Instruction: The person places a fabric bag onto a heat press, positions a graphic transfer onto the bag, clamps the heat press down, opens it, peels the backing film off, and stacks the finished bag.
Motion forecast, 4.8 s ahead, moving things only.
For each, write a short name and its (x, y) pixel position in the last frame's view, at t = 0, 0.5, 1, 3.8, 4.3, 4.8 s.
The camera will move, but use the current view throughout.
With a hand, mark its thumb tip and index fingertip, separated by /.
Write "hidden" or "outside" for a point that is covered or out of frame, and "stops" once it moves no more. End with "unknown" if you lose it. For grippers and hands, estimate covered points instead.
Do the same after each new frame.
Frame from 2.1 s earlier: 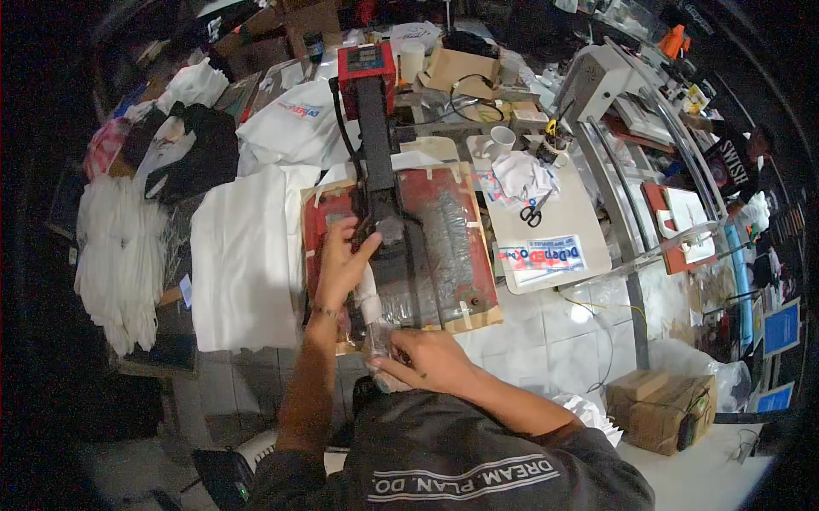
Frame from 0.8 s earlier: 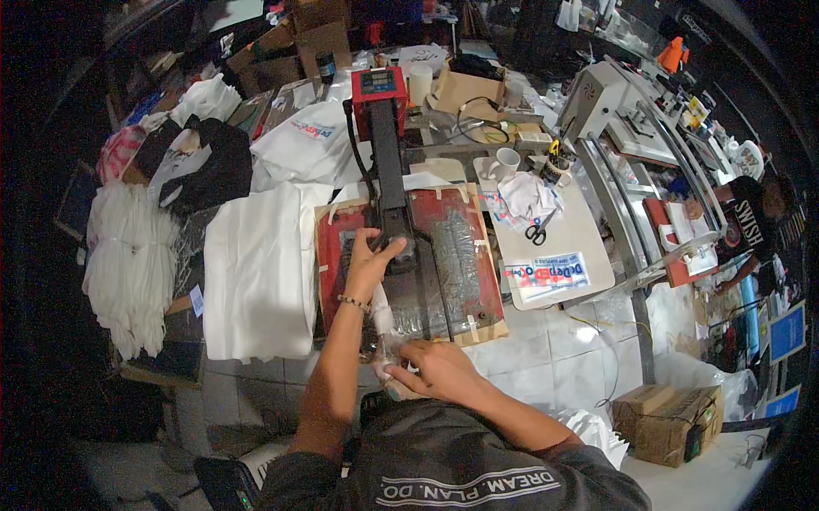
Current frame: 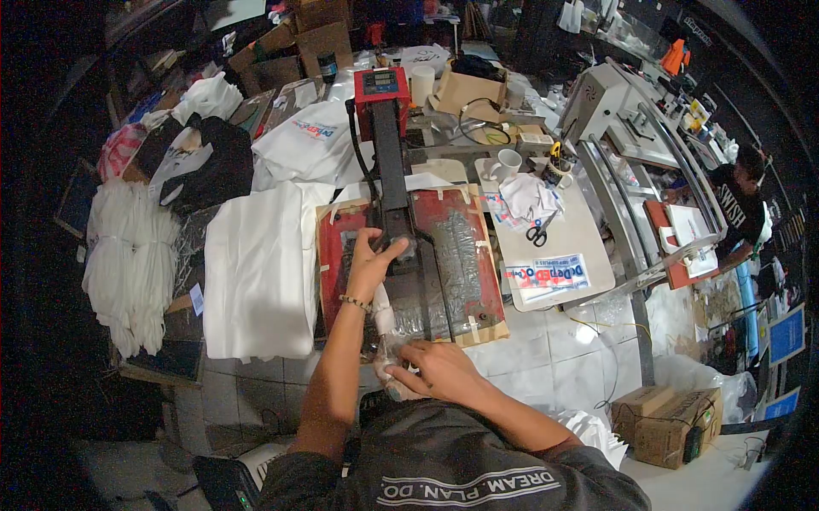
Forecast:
heat press top platen with lever handle: (409, 267) (409, 267) (409, 267) hidden hidden (398, 120)

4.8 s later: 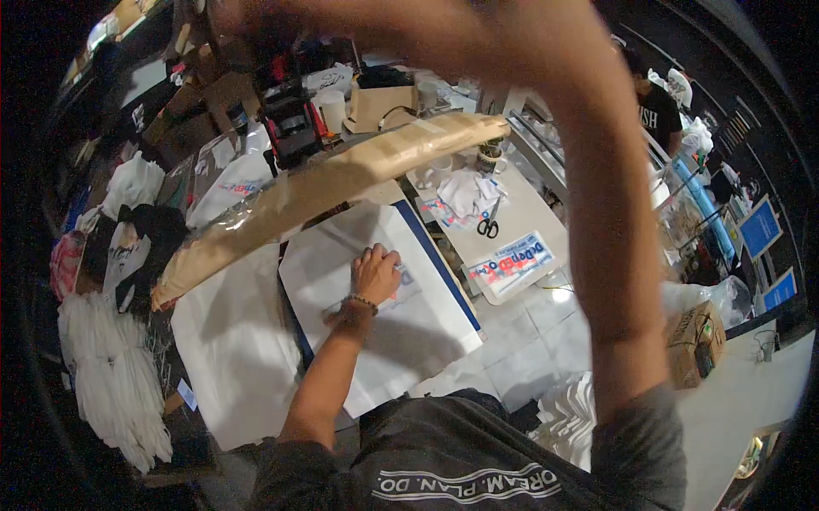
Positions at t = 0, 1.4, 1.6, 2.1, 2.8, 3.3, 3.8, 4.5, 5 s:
white fabric bag: (377, 301) (377, 301) (377, 301) (377, 301) (426, 298) (695, 359) (692, 438) (663, 466) (640, 451)
clear logo transfer film: (371, 294) (372, 292) (370, 291) (358, 313) hidden hidden hidden hidden hidden
left hand: (393, 271)/(396, 261) (390, 269)/(386, 254) (391, 270)/(389, 255) (383, 323)/(380, 318) (362, 404)/(380, 416) (551, 347)/(540, 348) (636, 353)/(636, 359) (680, 442)/(688, 432) (591, 448)/(606, 434)
right hand: (301, 108)/(330, 84) (408, 273)/(409, 262) (407, 275)/(407, 267) (423, 273)/(428, 259) (462, 291)/(468, 284) (646, 375)/(660, 365) (691, 451)/(710, 434) (609, 470)/(616, 479) (592, 463)/(596, 477)

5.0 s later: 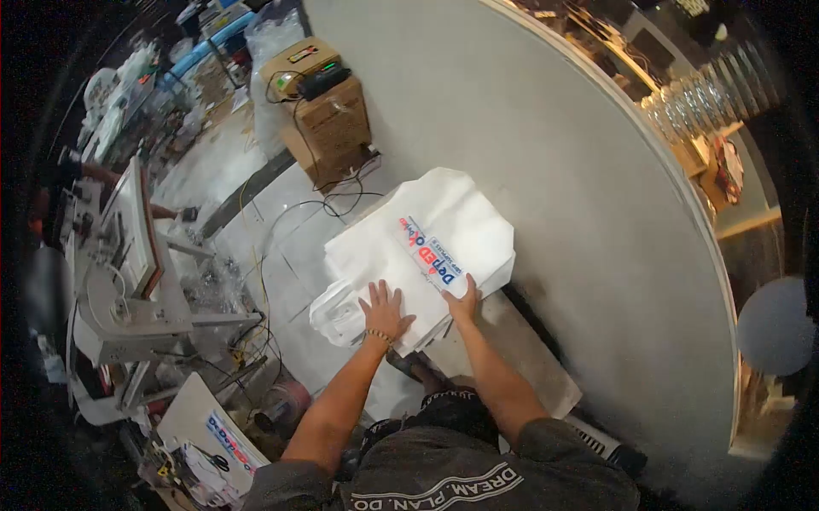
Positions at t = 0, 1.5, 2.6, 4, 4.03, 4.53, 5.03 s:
white fabric bag: (422, 253) (310, 421) stops
clear logo transfer film: (230, 441) (230, 441) (230, 441) (239, 477) (239, 487) outside outside
left hand: (414, 320)/(396, 291) outside outside outside outside outside outside
right hand: (443, 292)/(468, 272) outside outside (251, 496)/(245, 495) (249, 506)/(243, 506) outside outside

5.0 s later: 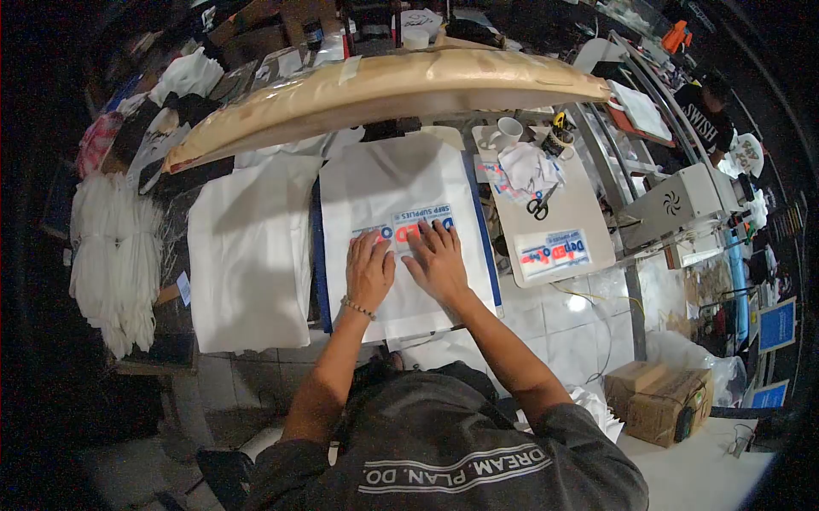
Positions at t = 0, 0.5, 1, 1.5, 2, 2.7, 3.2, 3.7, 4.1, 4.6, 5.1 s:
heat press top platen with lever handle: (384, 92) (384, 92) (396, 145) (409, 204) (423, 264) (407, 249) stops
clear logo transfer film: (402, 230) (418, 237) (418, 237) (418, 237) hidden hidden hidden hidden hidden hidden hidden
left hand: (390, 255)/(387, 243) (397, 251)/(411, 234) unknown

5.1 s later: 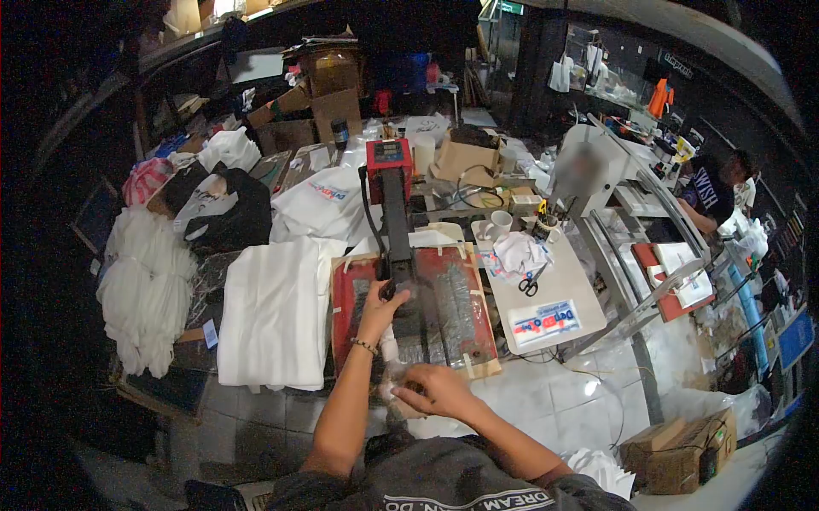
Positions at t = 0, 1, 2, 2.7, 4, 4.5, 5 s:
heat press top platen with lever handle: (412, 310) (412, 310) (412, 310) (412, 310) (412, 309) (400, 235) (394, 188)
left hand: (407, 292)/(393, 286) (408, 292)/(392, 284) (408, 293)/(391, 284) (406, 293)/(391, 285) (375, 250)/(368, 242) unknown
right hand: (397, 392)/(407, 383) (398, 391)/(409, 386) (398, 392)/(408, 385) (397, 391)/(408, 385) (359, 377)/(417, 349) unknown

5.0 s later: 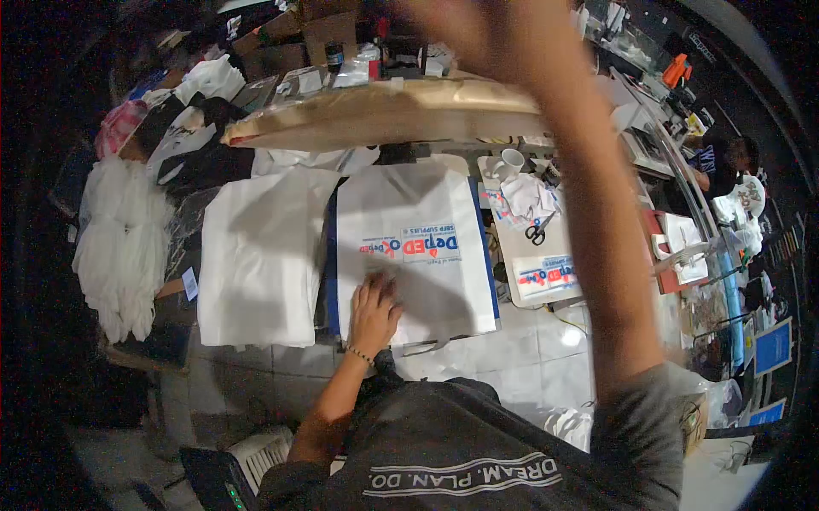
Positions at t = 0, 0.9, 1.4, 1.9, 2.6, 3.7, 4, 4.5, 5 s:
clear logo transfer film: (409, 247) (409, 247) (410, 246) (418, 248) (423, 248) (433, 263) (421, 245) (410, 246) (410, 247)

